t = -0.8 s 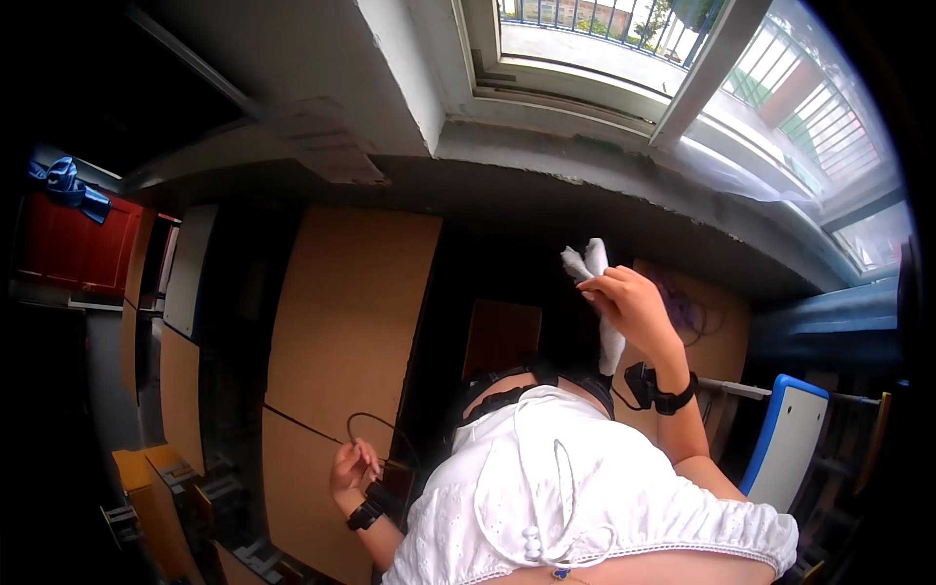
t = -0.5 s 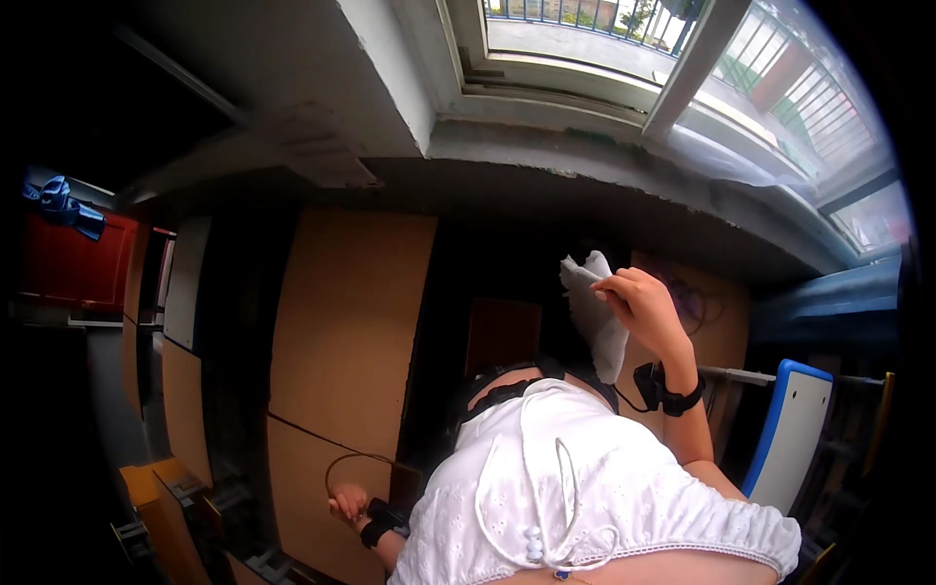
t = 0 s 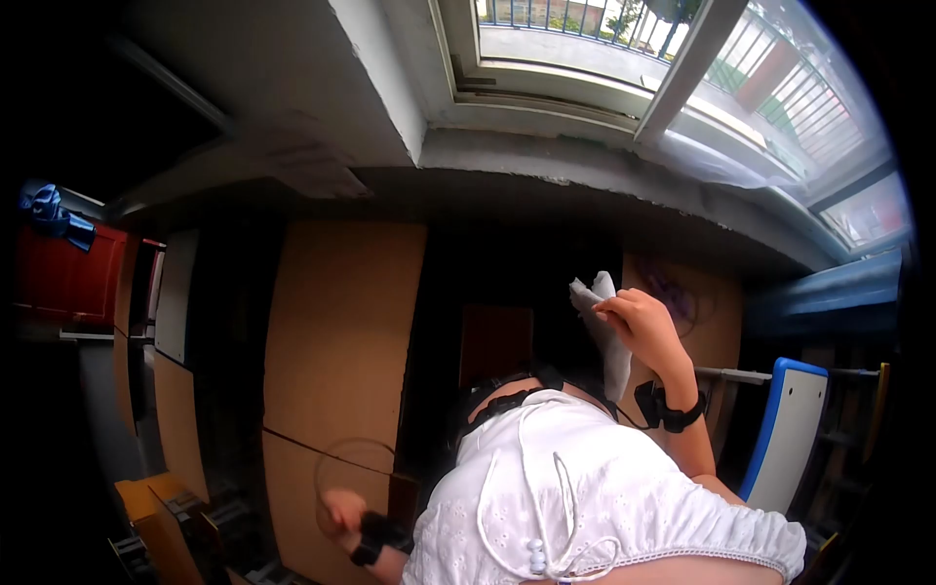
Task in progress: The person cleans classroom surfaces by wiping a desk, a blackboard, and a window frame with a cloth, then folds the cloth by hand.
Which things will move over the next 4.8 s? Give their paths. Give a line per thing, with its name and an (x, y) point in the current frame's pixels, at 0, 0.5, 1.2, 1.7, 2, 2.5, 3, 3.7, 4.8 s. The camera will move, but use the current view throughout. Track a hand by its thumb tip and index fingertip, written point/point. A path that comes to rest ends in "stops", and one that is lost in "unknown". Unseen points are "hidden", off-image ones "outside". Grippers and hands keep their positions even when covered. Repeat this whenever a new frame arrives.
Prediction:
light gray cloth: (604, 325) (595, 318) (626, 315) (586, 344) (608, 353) (628, 378) (629, 376) (623, 353) (591, 324)
left hand: (331, 516)/(345, 527) (439, 365)/(449, 370) (437, 393)/(419, 396) (561, 362)/(554, 285) (587, 371)/(595, 283) (597, 394)/(627, 344) (604, 406)/(632, 325) (572, 393)/(587, 368) (552, 344)/(538, 339)
right hand: (606, 314)/(604, 310) (606, 308)/(607, 302) (644, 316)/(644, 302) (632, 334)/(615, 320) (674, 350)/(660, 340) (688, 362)/(679, 351) (687, 366)/(685, 349) (672, 327)/(673, 312) (648, 303)/(646, 298)

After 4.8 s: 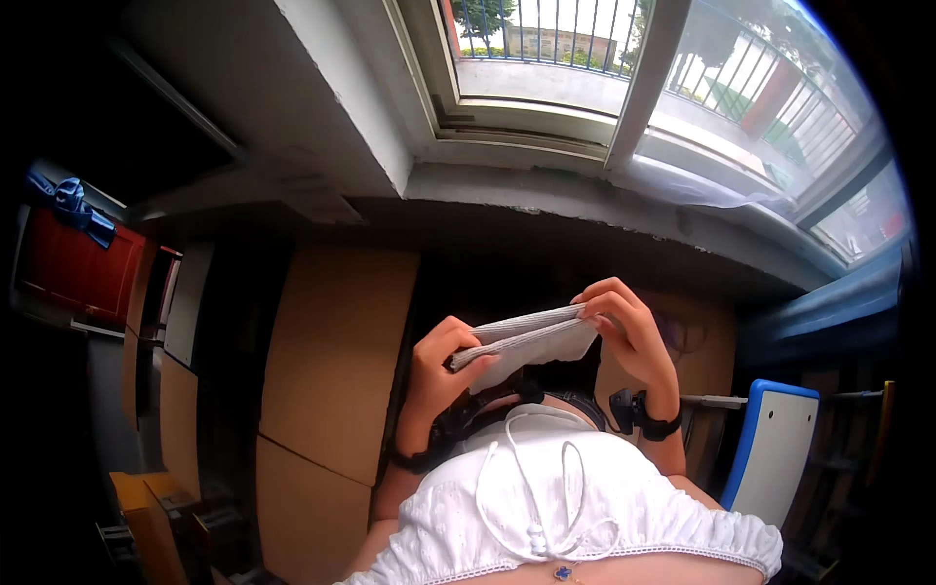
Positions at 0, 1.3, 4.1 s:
light gray cloth: (529, 338) (559, 348) (509, 343)
left hand: (492, 356)/(478, 351) (532, 431)/(540, 429) outside
right hand: (590, 318)/(584, 312) (606, 330)/(591, 319) (554, 328)/(533, 323)

